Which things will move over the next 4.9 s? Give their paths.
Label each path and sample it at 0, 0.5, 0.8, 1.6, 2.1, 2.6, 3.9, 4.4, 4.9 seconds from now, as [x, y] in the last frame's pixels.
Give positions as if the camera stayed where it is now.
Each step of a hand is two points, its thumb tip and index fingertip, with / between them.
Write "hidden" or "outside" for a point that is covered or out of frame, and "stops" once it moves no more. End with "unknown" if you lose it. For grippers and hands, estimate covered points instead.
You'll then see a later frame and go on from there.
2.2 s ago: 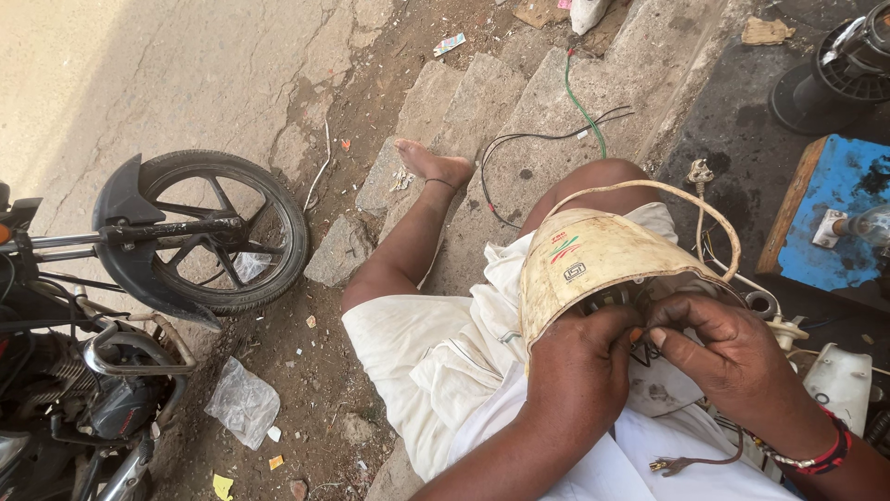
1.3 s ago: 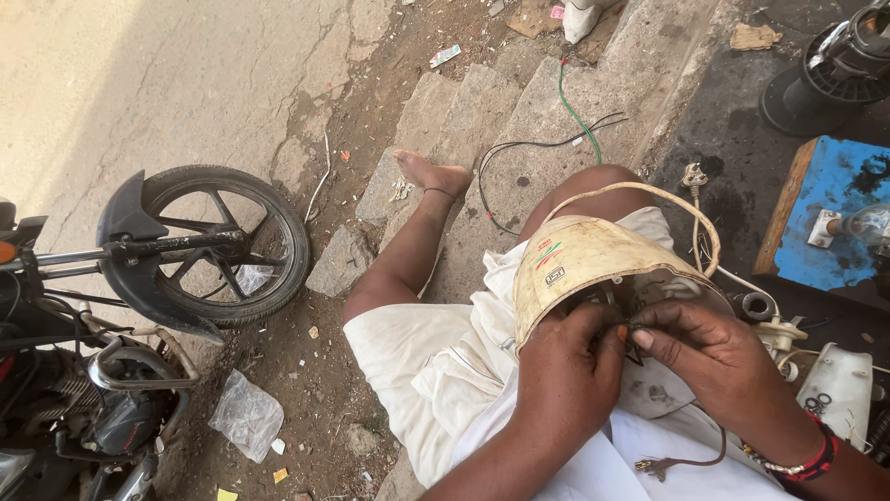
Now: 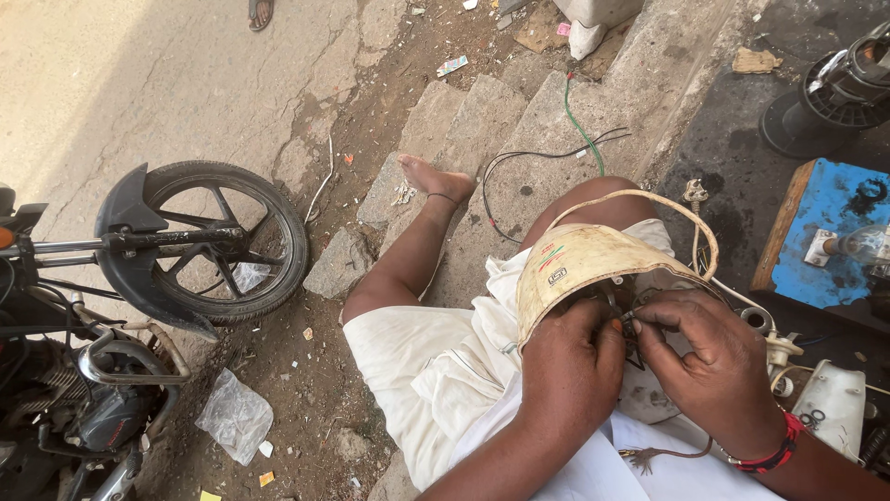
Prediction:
cream mixer grinder base with motor and cord: [610, 288] [616, 297] [613, 291] [606, 294] [612, 309] [605, 292] [621, 280] stops
left hand: [614, 321]/[617, 322] [612, 330]/[611, 325] [586, 322]/[584, 309] [587, 358]/[594, 305] [551, 318]/[546, 280] [564, 323]/[549, 301] [586, 318]/[581, 301] stops
right hand: [642, 328]/[645, 311] [650, 335]/[650, 311] [654, 335]/[651, 312] [653, 337]/[651, 314] [666, 330]/[661, 307] [633, 319]/[629, 288] [640, 309]/[636, 285] [645, 317]/[631, 285] [656, 304]/[639, 282]

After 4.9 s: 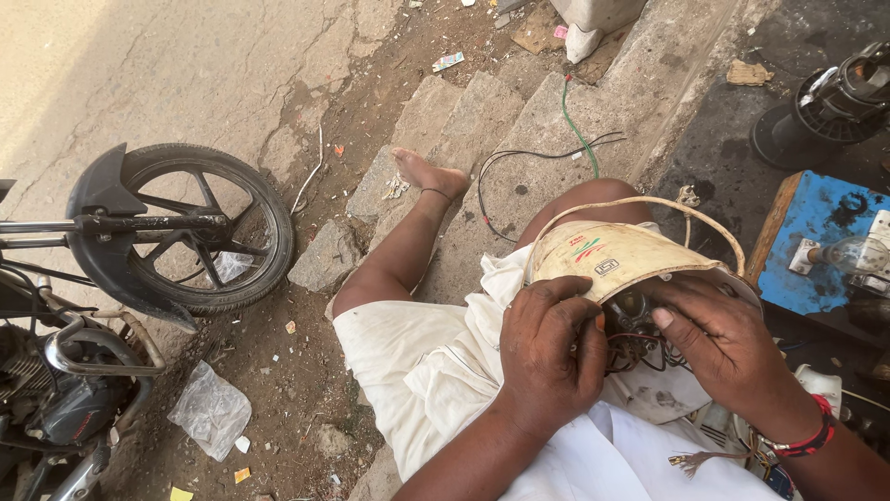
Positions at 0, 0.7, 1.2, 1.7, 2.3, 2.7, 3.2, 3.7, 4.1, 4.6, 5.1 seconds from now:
cream mixer grinder base with motor and cord: [629, 283] [624, 285] [625, 286] [629, 286] [622, 288] [619, 289] stops
left hand: [593, 322]/[592, 306] [587, 324]/[587, 304] [623, 372]/[609, 304] [630, 353]/[597, 284] [613, 343]/[596, 282] [615, 343]/[598, 285] [610, 334]/[598, 294] [602, 327]/[607, 293] [594, 329]/[601, 298] [590, 320]/[600, 291] [601, 323]/[599, 291]
right hand: [661, 312]/[643, 289] [636, 325]/[622, 294] [627, 334]/[610, 294] [647, 323]/[622, 285] [639, 317]/[622, 289] [633, 316]/[614, 290] [628, 323]/[609, 293] [627, 323]/[608, 292] [622, 326]/[605, 295] [616, 329]/[594, 295] [619, 333]/[600, 298]

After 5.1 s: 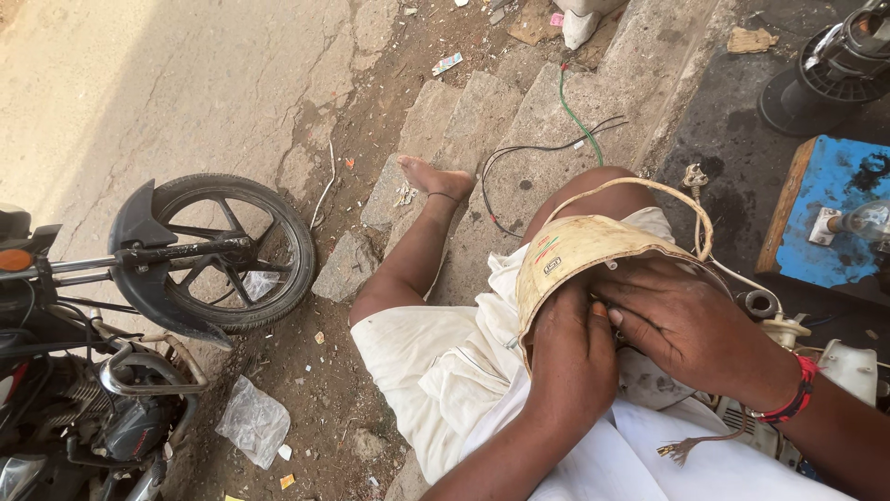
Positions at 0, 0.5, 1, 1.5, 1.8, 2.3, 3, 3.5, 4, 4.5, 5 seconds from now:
cream mixer grinder base with motor and cord: [609, 276] [611, 274] [622, 270] [624, 272] [622, 274] [628, 268] [626, 267] [626, 266] [625, 270] [616, 273] [616, 272]
left hand: [596, 305]/[593, 274] [592, 315]/[583, 253] [594, 313]/[593, 256] [606, 311]/[594, 255] [602, 310]/[595, 264] [591, 300]/[594, 263] [581, 290]/[588, 260] [581, 286]/[584, 263] [582, 290]/[585, 267] [577, 299]/[582, 266] [582, 303]/[581, 268]

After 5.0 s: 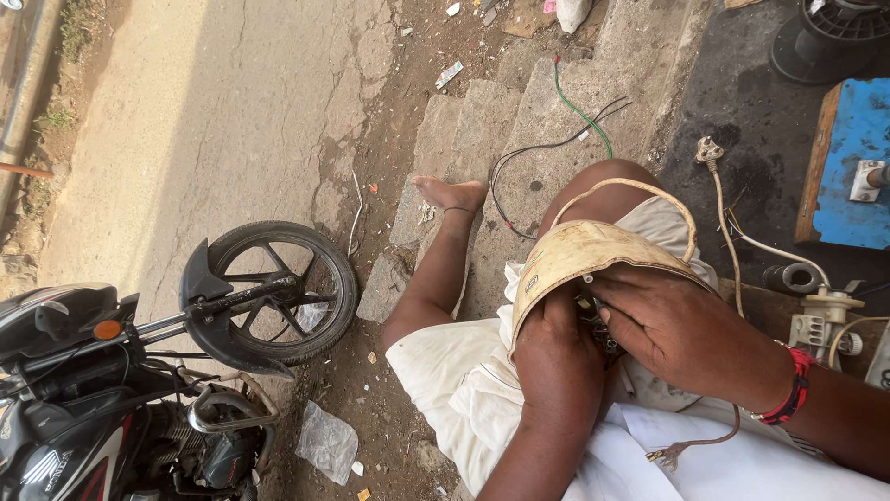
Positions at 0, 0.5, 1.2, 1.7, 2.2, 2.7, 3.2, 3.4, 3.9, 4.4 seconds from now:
cream mixer grinder base with motor and cord: [606, 280] [604, 279] [601, 280] [588, 272] [584, 278] [590, 279] [603, 295] [605, 270] [605, 207] [593, 207]
left hand: [577, 315]/[571, 281] [577, 321]/[577, 288] [579, 319]/[578, 287] [574, 308]/[570, 280] [570, 319]/[570, 283] [578, 327]/[572, 276] [557, 279]/[560, 264] [563, 256]/[562, 243] [561, 196]/[561, 191] [550, 196]/[552, 192]
right hand: [610, 320]/[589, 283] [614, 309]/[598, 277] [618, 345]/[613, 314] [600, 310]/[593, 283] [606, 317]/[601, 291] [637, 323]/[633, 296] [609, 274]/[601, 253] [608, 238]/[600, 212] [600, 154]/[593, 138] [587, 159]/[580, 143]

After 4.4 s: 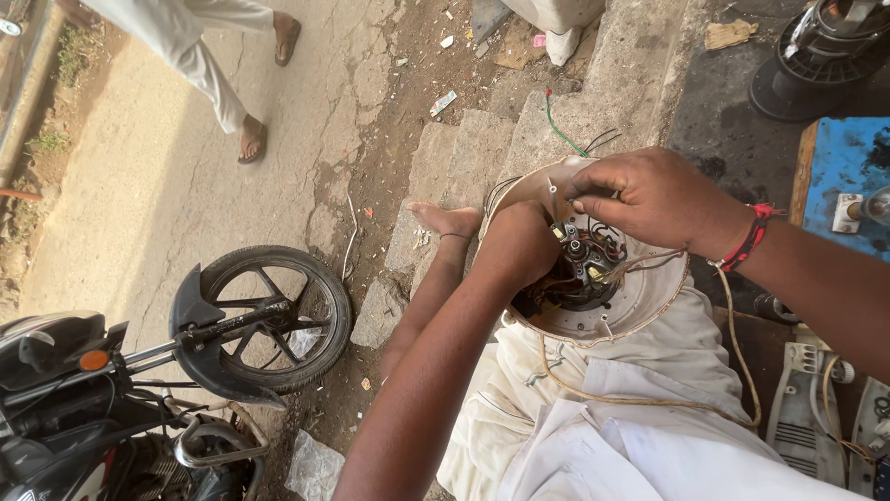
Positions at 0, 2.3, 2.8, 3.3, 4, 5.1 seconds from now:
cream mixer grinder base with motor and cord: [587, 250] [629, 292] [623, 286] [586, 219] [591, 227] [539, 334]
left hand: [546, 238]/[547, 233] [421, 137]/[420, 147] [420, 131]/[417, 139] [419, 134]/[417, 144] [544, 245]/[530, 210] [523, 375]/[521, 355]

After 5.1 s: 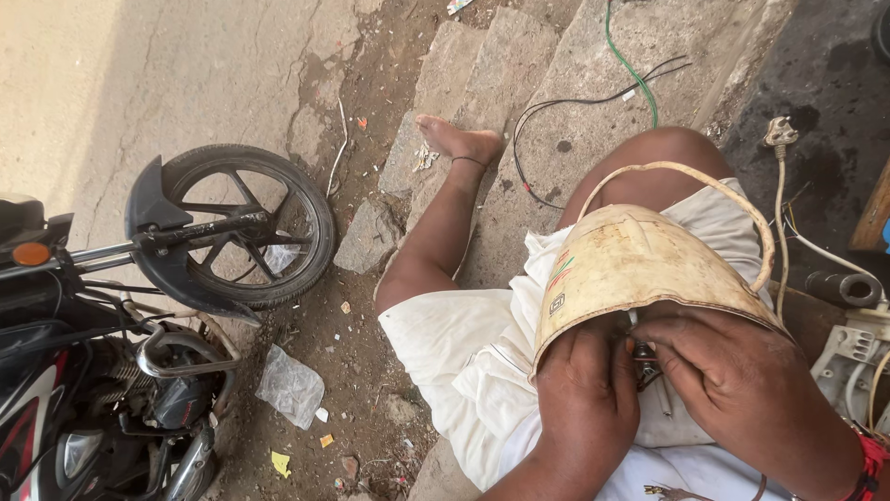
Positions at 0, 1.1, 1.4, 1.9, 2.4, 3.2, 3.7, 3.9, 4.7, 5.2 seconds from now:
cream mixer grinder base with motor and cord: [647, 295] [651, 293] [642, 287] [646, 288] [643, 288] [648, 291] [655, 292] [655, 292] [635, 279] [601, 274]
left hand: [619, 343]/[620, 320] [614, 345]/[613, 305] [608, 345]/[604, 295] [593, 331]/[590, 288] [587, 343]/[590, 287] [588, 337]/[599, 304] [599, 333]/[611, 311] [604, 334]/[613, 306] [579, 327]/[592, 297] [544, 325]/[548, 303]
right hand: [653, 352]/[643, 325] [640, 327]/[641, 305] [634, 323]/[632, 298] [632, 322]/[628, 298] [629, 327]/[626, 298] [629, 333]/[630, 306] [641, 331]/[635, 301] [641, 331]/[638, 299] [627, 330]/[623, 306] [596, 324]/[589, 296]

